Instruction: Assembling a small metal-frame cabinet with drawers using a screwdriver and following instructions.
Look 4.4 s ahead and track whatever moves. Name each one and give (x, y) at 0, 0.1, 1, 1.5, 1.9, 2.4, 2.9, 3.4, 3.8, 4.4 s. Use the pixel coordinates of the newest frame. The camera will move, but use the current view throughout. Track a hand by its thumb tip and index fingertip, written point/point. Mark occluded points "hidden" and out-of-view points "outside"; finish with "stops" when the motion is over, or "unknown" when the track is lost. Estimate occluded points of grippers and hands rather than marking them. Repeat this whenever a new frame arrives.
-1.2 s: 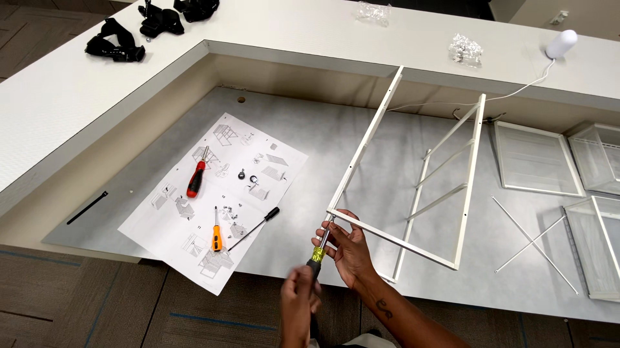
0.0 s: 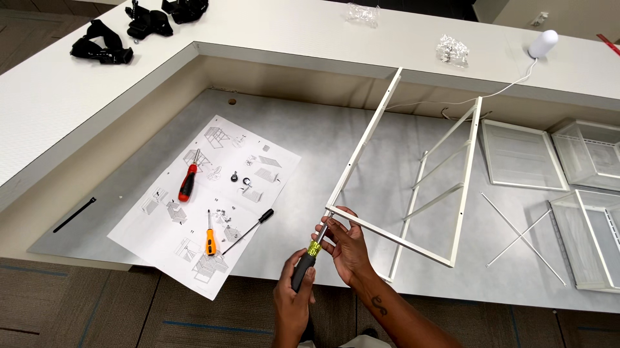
left hand: (311, 268)/(307, 253) (312, 269)/(307, 251) (295, 259)/(309, 255) (308, 274)/(312, 270) (310, 279)/(314, 272) (312, 276)/(316, 269) (320, 278)/(309, 264) (325, 271)/(311, 267) (300, 261)/(310, 269) (314, 264)/(302, 262)
right hand: (329, 221)/(337, 210) (329, 221)/(337, 210) (333, 218)/(341, 206) (336, 220)/(328, 213) (328, 221)/(320, 210) (330, 219)/(319, 208) (331, 218)/(321, 208) (332, 220)/(330, 212) (335, 215)/(330, 212) (336, 211)/(330, 208)

